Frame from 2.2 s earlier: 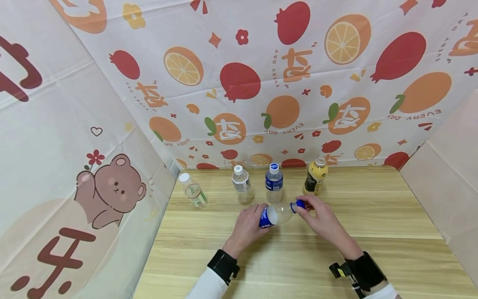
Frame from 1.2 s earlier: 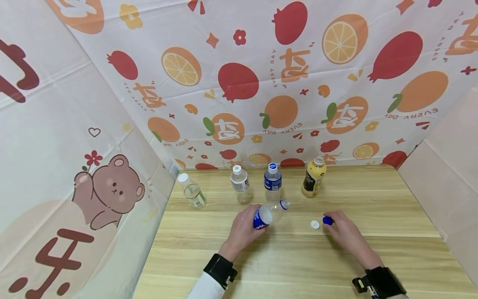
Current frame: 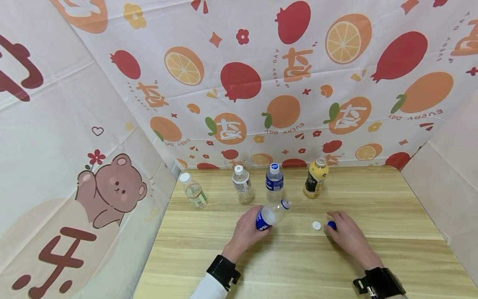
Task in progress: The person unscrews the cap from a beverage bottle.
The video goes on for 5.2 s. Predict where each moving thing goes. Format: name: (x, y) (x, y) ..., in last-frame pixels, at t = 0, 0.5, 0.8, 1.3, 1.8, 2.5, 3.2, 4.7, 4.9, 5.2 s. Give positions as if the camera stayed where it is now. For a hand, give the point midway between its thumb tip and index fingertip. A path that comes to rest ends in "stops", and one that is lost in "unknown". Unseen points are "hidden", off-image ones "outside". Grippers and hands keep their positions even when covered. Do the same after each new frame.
clear Pepsi bottle: (267, 218) (278, 219) (280, 218) (280, 216) (298, 209) (341, 189) (345, 183) stops
left hand: (266, 222) (278, 223) (281, 221) (282, 219) (274, 220) (257, 219) (254, 222) stops
right hand: (327, 223) (303, 214) (295, 211) (289, 210) (311, 201) (354, 179) (359, 171) (329, 193) (313, 192) (293, 185)

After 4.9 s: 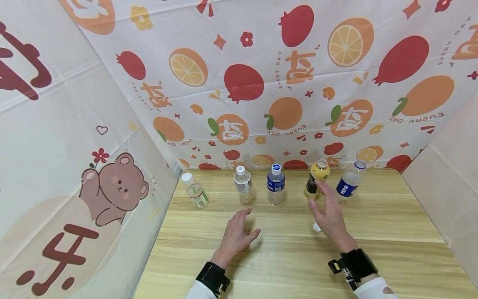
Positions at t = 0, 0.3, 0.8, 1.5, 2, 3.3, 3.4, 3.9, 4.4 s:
blue-label Pocari Sweat bottle: (276, 185) (276, 185) (276, 185) (276, 186) (281, 190) (277, 204) (277, 205) (276, 211) (277, 216)
white cap with blue logo: (276, 168) (276, 168) (276, 168) (278, 169) (295, 174) (296, 188) (295, 190) (295, 197) (295, 201)
left hand: (253, 223) (252, 224) (254, 225) (254, 225) (259, 221) (275, 208) (275, 209) (272, 215) (274, 220)
right hand: (314, 193) (294, 185) (281, 178) (277, 178) (290, 183) (290, 196) (292, 195) (294, 197) (293, 204)

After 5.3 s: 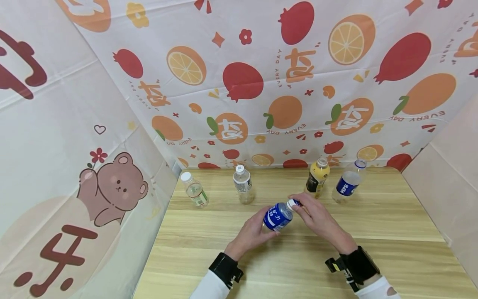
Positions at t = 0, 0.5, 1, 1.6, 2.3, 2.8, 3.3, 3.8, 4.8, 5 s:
blue-label Pocari Sweat bottle: (276, 218) (275, 215) (275, 215) (275, 215) (275, 215) (275, 216) (275, 214) (273, 214) (267, 214) (267, 214)
white cap with blue logo: (293, 203) (294, 203) (294, 202) (294, 203) (296, 203) (296, 204) (295, 202) (297, 199) (300, 217) (300, 219)
left hand: (275, 223) (272, 220) (271, 219) (272, 220) (272, 220) (273, 221) (272, 219) (270, 219) (264, 219) (264, 219)
right hand: (291, 205) (294, 199) (292, 202) (292, 203) (294, 203) (292, 204) (293, 203) (294, 201) (298, 220) (297, 222)

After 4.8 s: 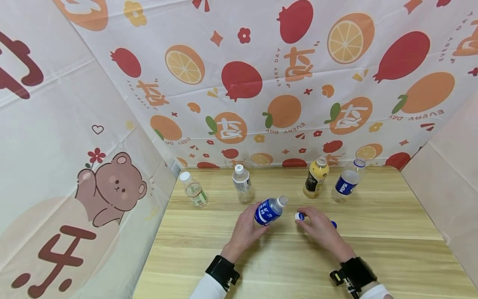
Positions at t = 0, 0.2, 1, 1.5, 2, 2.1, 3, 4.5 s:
blue-label Pocari Sweat bottle: (266, 213) (266, 213) (267, 214) (268, 214) (271, 212) (272, 212) (280, 207) (282, 184)
right hand: (297, 219) (296, 221) (295, 227) (295, 228) (292, 208) (291, 207) (289, 201) (284, 177)

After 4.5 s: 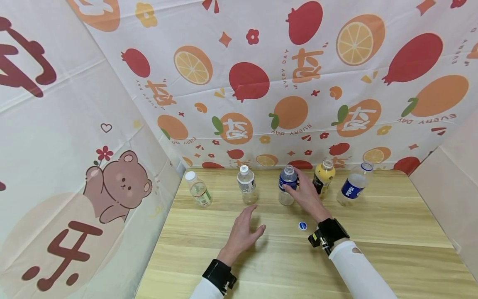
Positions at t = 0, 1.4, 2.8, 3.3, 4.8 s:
clear white-label water bottle: (247, 185) (247, 185) (256, 199) (272, 214) (276, 223)
white water bottle cap: (244, 169) (244, 169) (259, 183) (287, 201) (295, 212)
left hand: (258, 219) (241, 190) (255, 201) (270, 217) (275, 228)
right hand: (289, 178) (313, 203) (311, 206) (299, 207) (291, 213)

